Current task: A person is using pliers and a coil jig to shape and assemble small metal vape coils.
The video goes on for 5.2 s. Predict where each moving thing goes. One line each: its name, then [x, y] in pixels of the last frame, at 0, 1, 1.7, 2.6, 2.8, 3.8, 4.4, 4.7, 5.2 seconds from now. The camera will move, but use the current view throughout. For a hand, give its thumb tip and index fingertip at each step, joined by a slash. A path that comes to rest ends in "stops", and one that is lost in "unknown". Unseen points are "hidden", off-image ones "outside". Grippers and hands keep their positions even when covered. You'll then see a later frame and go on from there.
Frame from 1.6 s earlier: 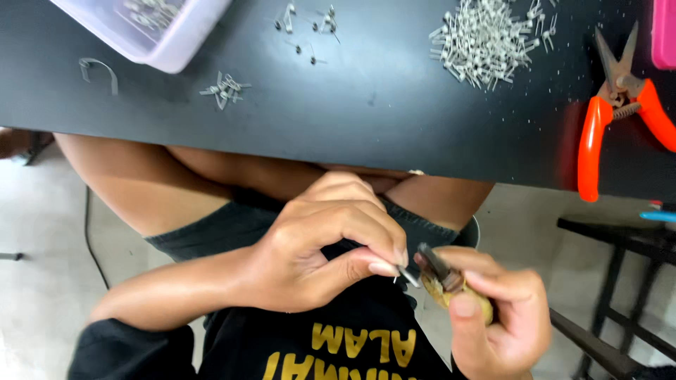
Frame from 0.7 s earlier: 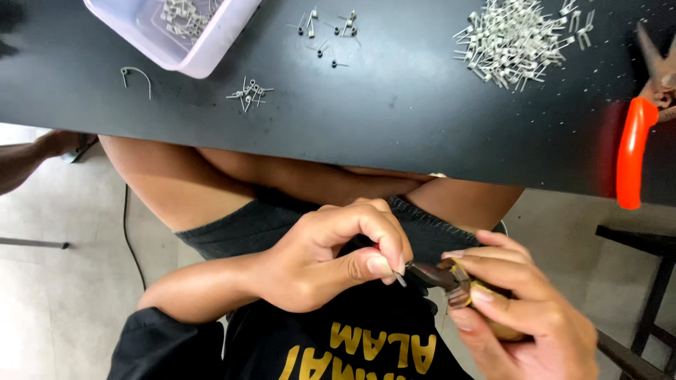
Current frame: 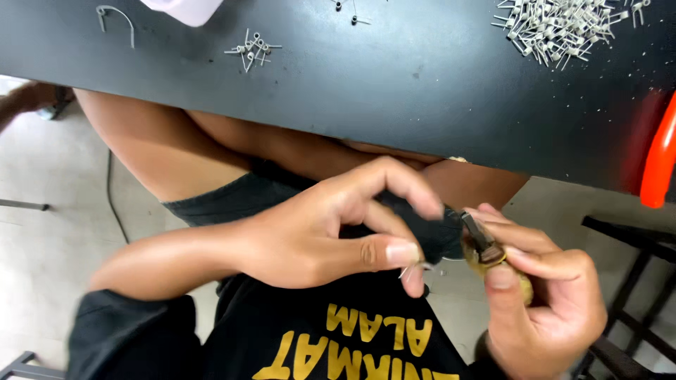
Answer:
pliers with yellowish wrapped handles: [490, 256] [454, 264] [450, 260] [464, 268] [451, 273] outside [475, 372] [498, 379] [486, 346]
red-handled coil jig: hidden [364, 200] [376, 202] [382, 216] [376, 216] [385, 271] [385, 258] [391, 245] [398, 252]
small metal coil: [413, 268] [437, 215] [442, 211] [455, 218] [445, 225] [419, 337] [431, 313] [429, 302] [433, 309]
left hand: [409, 253]/[432, 217] [421, 210]/[423, 218] [429, 205]/[424, 213] [439, 218]/[435, 219] [433, 220]/[429, 227] [407, 335]/[414, 300] [412, 312]/[448, 308] [420, 297]/[436, 300] [406, 303]/[444, 302]
right hand: [497, 269]/[516, 266] [466, 286]/[483, 274] [458, 284]/[477, 273] [471, 290]/[497, 281] [478, 285]/[481, 271] [431, 350]/outside [433, 315]/[495, 370] [468, 356]/[521, 375] [431, 313]/[474, 317]

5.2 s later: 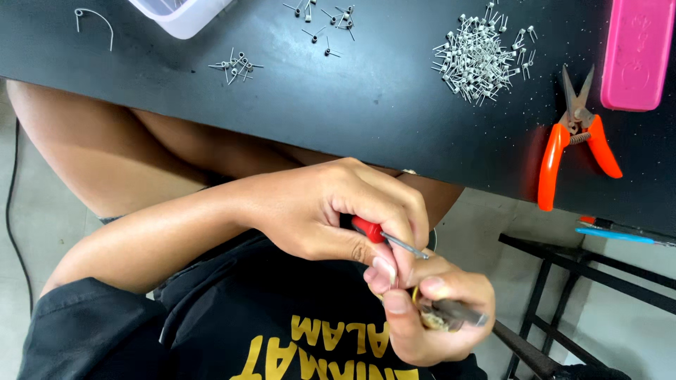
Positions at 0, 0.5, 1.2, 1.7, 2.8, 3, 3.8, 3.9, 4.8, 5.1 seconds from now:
pliers with yellowish wrapped handles: [438, 313] [438, 296] [431, 289] hidden [393, 234] stops
red-handled coil jig: [371, 230] [368, 225] [349, 242] [346, 225] [417, 124] [421, 123] [416, 122] [417, 122] [380, 109] [336, 126]
small metal coil: [397, 282] [396, 275] [396, 266] [396, 259] [468, 126] [472, 122] [470, 118] [471, 119] [438, 116] [404, 117]
orange-handled cutters: [578, 132] [578, 132] [578, 132] [578, 132] [466, 174] [447, 175] [442, 176] [442, 177] [521, 171] [585, 137]
left hand: [382, 264]/[407, 272] [387, 267]/[411, 260] [389, 282]/[402, 268] [395, 255]/[398, 248] [471, 109]/[471, 118] [469, 101]/[475, 115] [466, 105]/[469, 113] [463, 104]/[470, 111] [437, 101]/[435, 106] [337, 125]/[352, 133]
right hand: [393, 293]/[428, 290] [393, 291]/[427, 275] [432, 333]/[429, 266] [378, 243]/[392, 222] [475, 220]/[509, 157] [453, 219]/[483, 168] [446, 219]/[473, 170] [448, 218]/[474, 169] [520, 203]/[568, 154] [561, 147]/[618, 104]

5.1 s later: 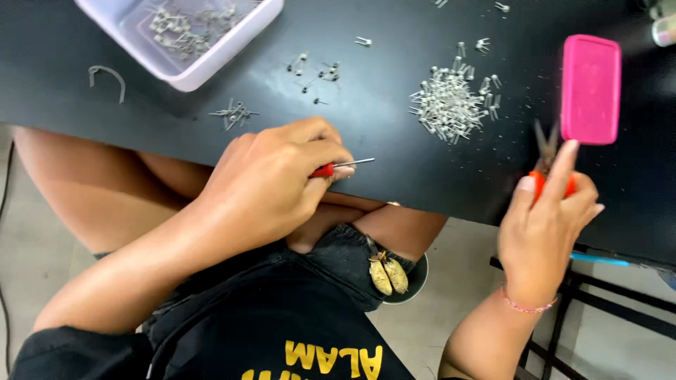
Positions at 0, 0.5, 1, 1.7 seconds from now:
red-handled coil jig: [326, 169] [299, 170] [301, 230] [305, 229]
small metal coil: [387, 161] [342, 163] stops
left hand: [327, 168]/[341, 175] [322, 155]/[334, 142] [317, 240]/[320, 238] [315, 232]/[313, 230]
right hand: [531, 183]/[575, 146] [376, 201]/[366, 184] [360, 204]/[349, 193] [359, 189]/[351, 182]

